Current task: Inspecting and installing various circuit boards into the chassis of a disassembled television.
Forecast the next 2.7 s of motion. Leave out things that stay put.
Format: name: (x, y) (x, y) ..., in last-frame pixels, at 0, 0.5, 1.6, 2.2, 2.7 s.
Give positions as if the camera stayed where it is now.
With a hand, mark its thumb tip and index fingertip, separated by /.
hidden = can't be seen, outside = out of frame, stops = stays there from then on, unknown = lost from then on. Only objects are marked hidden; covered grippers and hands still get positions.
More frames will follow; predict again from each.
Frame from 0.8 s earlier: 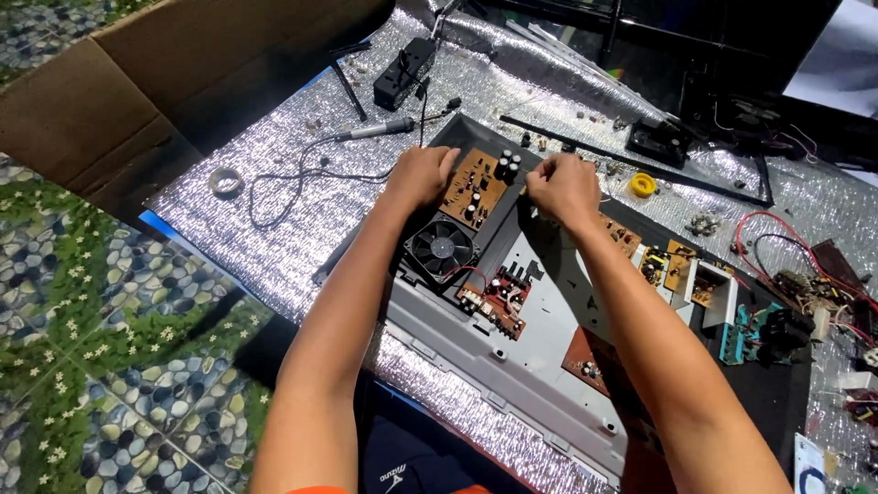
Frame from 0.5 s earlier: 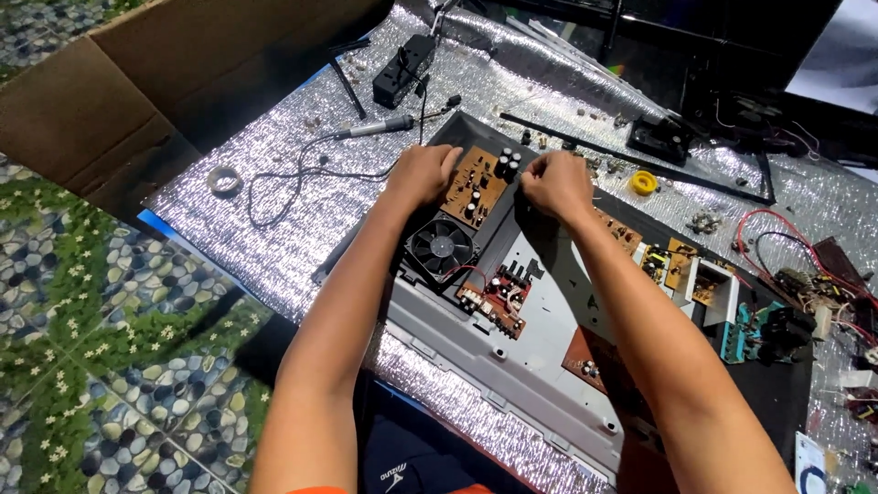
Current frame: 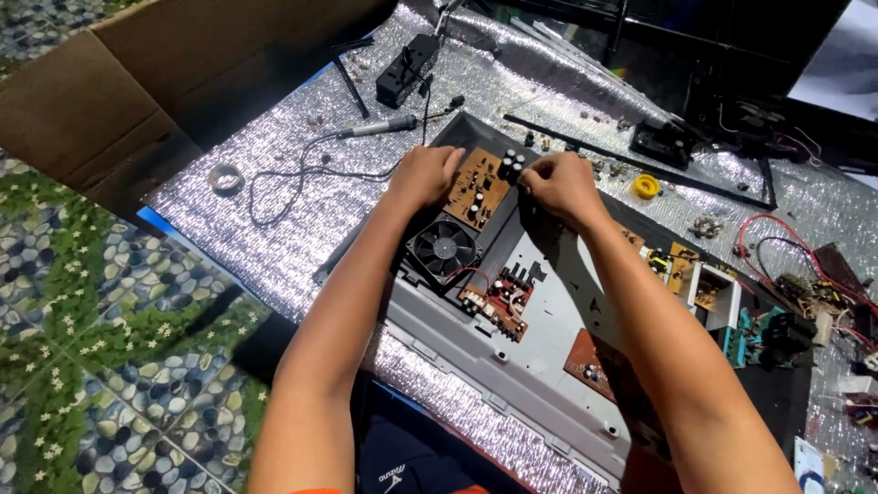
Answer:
left hand: (461, 151)/(451, 171) (440, 144)/(435, 174) (218, 357)/(266, 361) (331, 408)/(341, 415) (358, 431)/(360, 433)
right hand: (527, 177)/(524, 179) (515, 167)/(522, 141) (439, 258)/(451, 201) (460, 235)/(438, 202) (455, 217)/(457, 187)

